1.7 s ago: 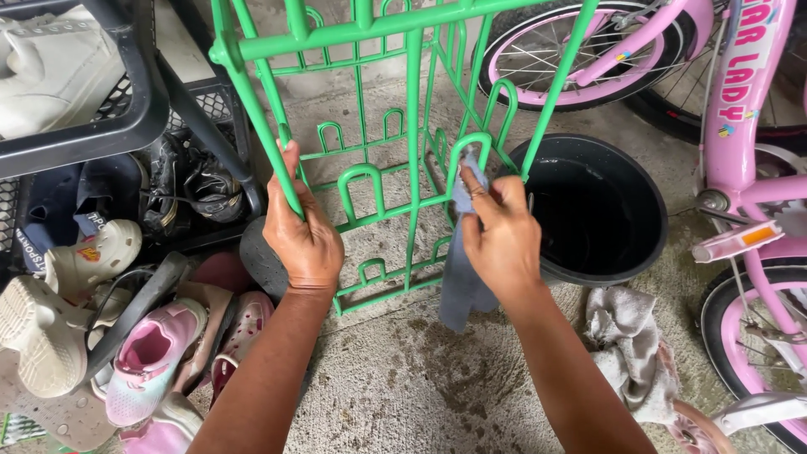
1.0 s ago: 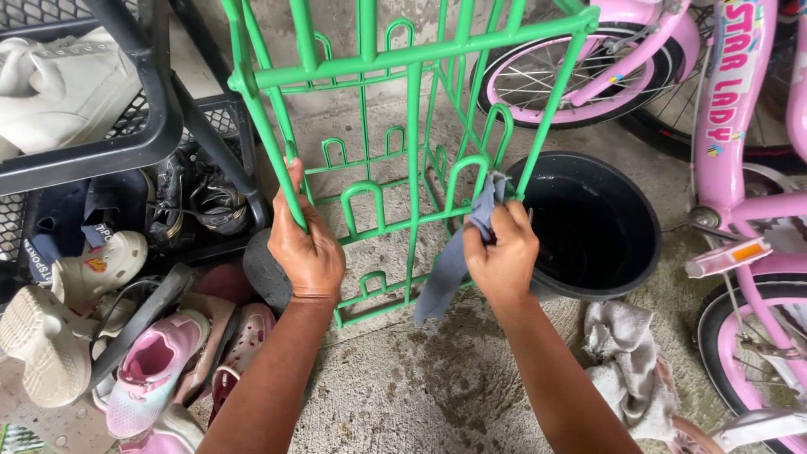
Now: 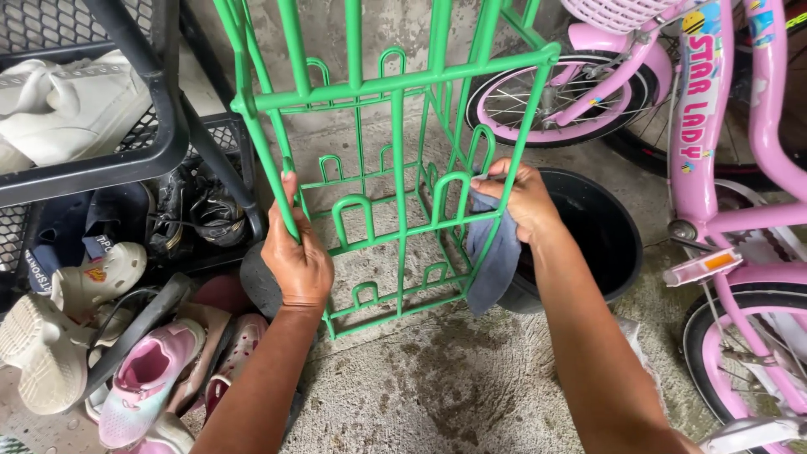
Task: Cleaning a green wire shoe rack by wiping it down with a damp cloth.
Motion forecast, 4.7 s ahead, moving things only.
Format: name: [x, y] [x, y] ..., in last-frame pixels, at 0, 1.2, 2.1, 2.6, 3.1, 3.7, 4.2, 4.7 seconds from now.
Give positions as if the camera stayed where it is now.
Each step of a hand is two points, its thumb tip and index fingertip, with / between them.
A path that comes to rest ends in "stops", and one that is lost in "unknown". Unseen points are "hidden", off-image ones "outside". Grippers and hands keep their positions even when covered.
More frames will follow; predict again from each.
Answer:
green wire shoe rack: [391, 164] [376, 158] [463, 230] [443, 228] [331, 198] [435, 173] [406, 184] [398, 200]
blue-gray cloth: [492, 250] [505, 135] [600, 177] [735, 93] [716, 206] [478, 248] [653, 278] [647, 294]
left hand: [295, 212]/[291, 178] [276, 225]/[271, 193] [261, 178]/[236, 103] [232, 130]/[287, 134] [8, 95]/[104, 102] [327, 259]/[345, 237] [297, 259]/[327, 239] [271, 188]/[278, 169]
right hand: [470, 185]/[486, 174] [507, 65]/[548, 36] [665, 106]/[672, 65] outside outside [539, 251]/[541, 236] [760, 336]/[735, 300] unknown

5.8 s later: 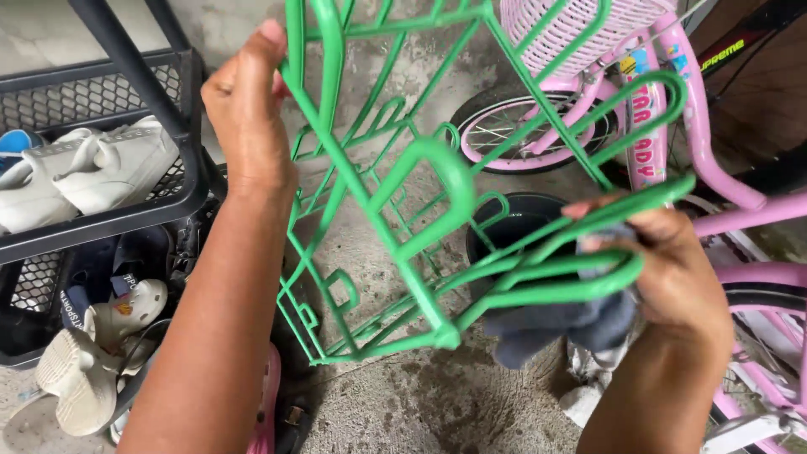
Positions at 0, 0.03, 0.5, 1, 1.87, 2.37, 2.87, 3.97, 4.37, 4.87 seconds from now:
green wire shoe rack: [422, 202] [424, 203] [493, 221] [444, 193] [453, 197] [427, 213] [390, 230] [396, 249] [372, 231] [358, 203]
blue-gray cloth: [574, 309] [574, 310] [683, 366] [523, 352] [461, 371] [372, 365] [639, 292] [450, 371] [472, 344] [454, 304]
left hand: [266, 25]/[272, 81] [268, 32]/[285, 76] outside/[298, 21] [259, 8]/outside [436, 268]/[413, 145] [369, 212]/[350, 161] [332, 205]/[332, 187] [301, 220]/[308, 207] [277, 170]/[256, 165] [250, 129]/[202, 135]
right hand: [585, 244]/[582, 215] [585, 261]/[579, 231] [637, 332]/[626, 283] [497, 305]/[496, 305] [439, 311]/[432, 295] [373, 360]/[391, 280] [750, 286]/[741, 270] [466, 388]/[435, 326] [520, 328]/[477, 307] [655, 122]/[660, 115]

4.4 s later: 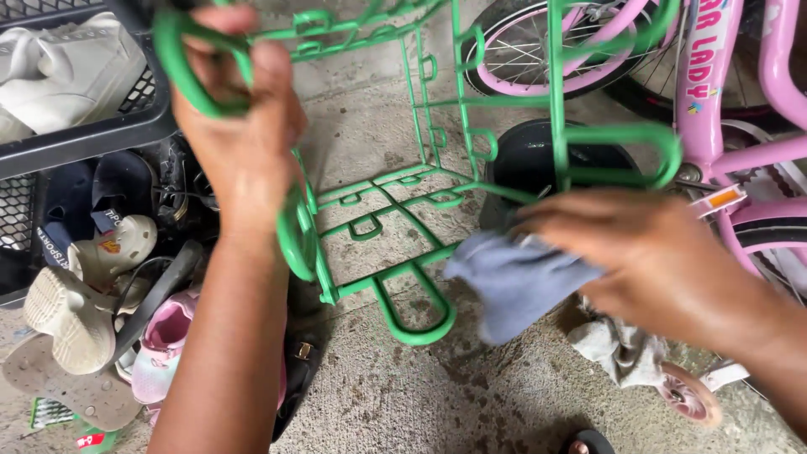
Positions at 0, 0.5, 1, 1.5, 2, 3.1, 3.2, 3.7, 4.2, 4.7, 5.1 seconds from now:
green wire shoe rack: [403, 139] [377, 109] [391, 102] [399, 97] [388, 107] [389, 96] [390, 101] [395, 107] [396, 127] [390, 133] [393, 137]
blue-gray cloth: [517, 280] [488, 236] [468, 205] [463, 194] [503, 174] [377, 216] [386, 215] [414, 201] [374, 237] [413, 280] [434, 244]
left hand: [273, 44]/[242, 35] outside [369, 54]/outside [468, 161]/[377, 47] [321, 148]/[255, 31] [332, 164]/[290, 110] [331, 162]/[289, 107] [330, 167]/[289, 113] [325, 168]/[288, 112] [318, 175]/[285, 113] [331, 234]/[316, 214]
right hand: [573, 263]/[528, 237] [760, 5]/outside [457, 178]/[478, 119] [448, 164]/[458, 154] [509, 153]/[537, 139] [395, 187]/[396, 163] [397, 184]/[393, 171] [425, 171]/[428, 150] [375, 232]/[375, 202] [430, 272]/[422, 254] [439, 225]/[442, 208]

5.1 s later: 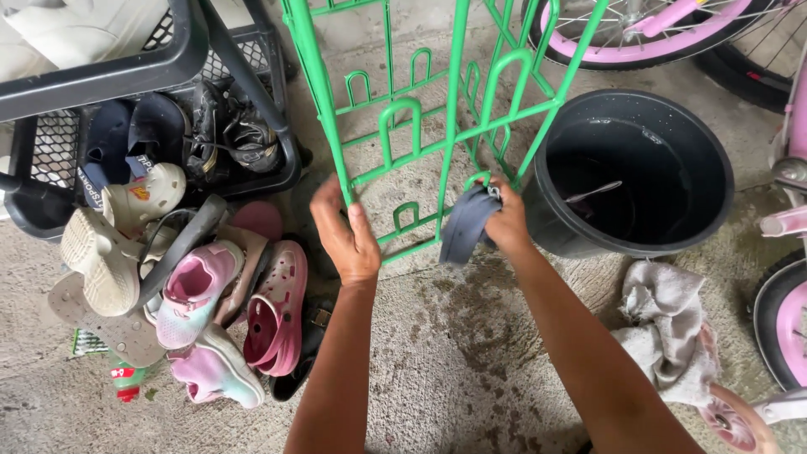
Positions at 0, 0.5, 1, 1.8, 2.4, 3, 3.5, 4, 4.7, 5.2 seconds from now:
green wire shoe rack: [435, 101] [407, 117] [407, 112] [403, 107] [406, 113] [409, 111] [402, 107] [410, 118] [401, 109] [383, 122]
blue-gray cloth: [468, 224] [533, 174] [443, 167] [398, 70] [417, 196] [444, 224] [427, 240] [472, 208] [497, 203] [550, 241]
left hand: [354, 207]/[340, 183] [294, 150]/[325, 177] [296, 139]/[324, 167] [291, 134]/[317, 164] [289, 121]/[322, 151] [292, 116]/[326, 142] [286, 118]/[321, 141] [312, 152]/[336, 154] [339, 203]/[342, 161] [307, 203]/[307, 168]
right hand: [476, 204]/[481, 186] [539, 144]/[554, 112] [448, 175]/[443, 138] [429, 51]/[472, 22] [414, 209]/[402, 192] [446, 228]/[458, 191] [441, 243]/[442, 229] [478, 194]/[489, 176] [519, 193]/[531, 168] [546, 224]/[545, 188]

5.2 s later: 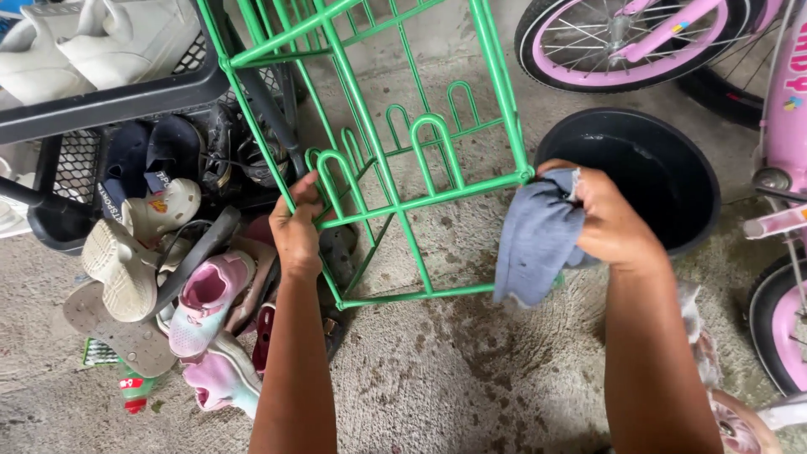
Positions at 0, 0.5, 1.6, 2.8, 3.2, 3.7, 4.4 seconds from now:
green wire shoe rack: [385, 132] [373, 158] [402, 183] [426, 168] stops
blue-gray cloth: [537, 237] [525, 266] [454, 117] [423, 244] [414, 271] [382, 315] [455, 270]
left hand: [313, 209]/[314, 176] [275, 196]/[275, 166] [396, 236]/[408, 192] [371, 246]/[397, 207] [396, 220]/[394, 176] [393, 228]/[398, 188] [316, 201]/[317, 180]
right hand: [533, 222]/[532, 190] [496, 232]/[479, 198] [485, 90]/[505, 69] [424, 256]/[420, 232] [414, 263]/[414, 260] [390, 313]/[371, 304] [493, 270]/[473, 243]

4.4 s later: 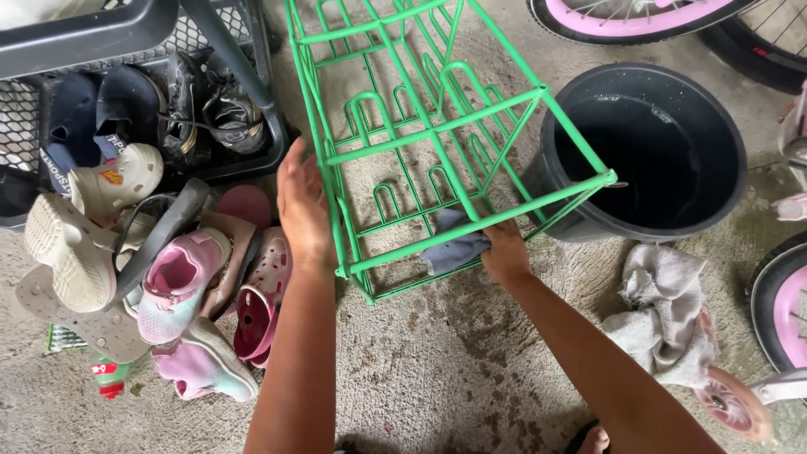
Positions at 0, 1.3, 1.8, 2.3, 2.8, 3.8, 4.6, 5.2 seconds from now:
green wire shoe rack: [429, 139] [445, 164] [435, 175] [463, 211] [442, 208] [368, 196] [417, 117] [452, 104]
blue-gray cloth: [454, 242] [407, 236] [397, 243] [410, 250] [400, 206] [390, 283] [452, 303] [480, 247]
left hand: [298, 172]/[298, 146] [393, 289]/[370, 304] [291, 190]/[281, 206] [284, 169]/[279, 158] [135, 135]/[212, 103] [9, 129]/outside [289, 172]/[206, 121] [370, 196]/[283, 72]
right hand: [494, 242]/[474, 214] [399, 213]/[407, 203] [386, 231]/[390, 231] [406, 234]/[402, 250] [398, 228]/[400, 231] [406, 290]/[388, 265] [441, 283]/[430, 266] [474, 230]/[468, 208]

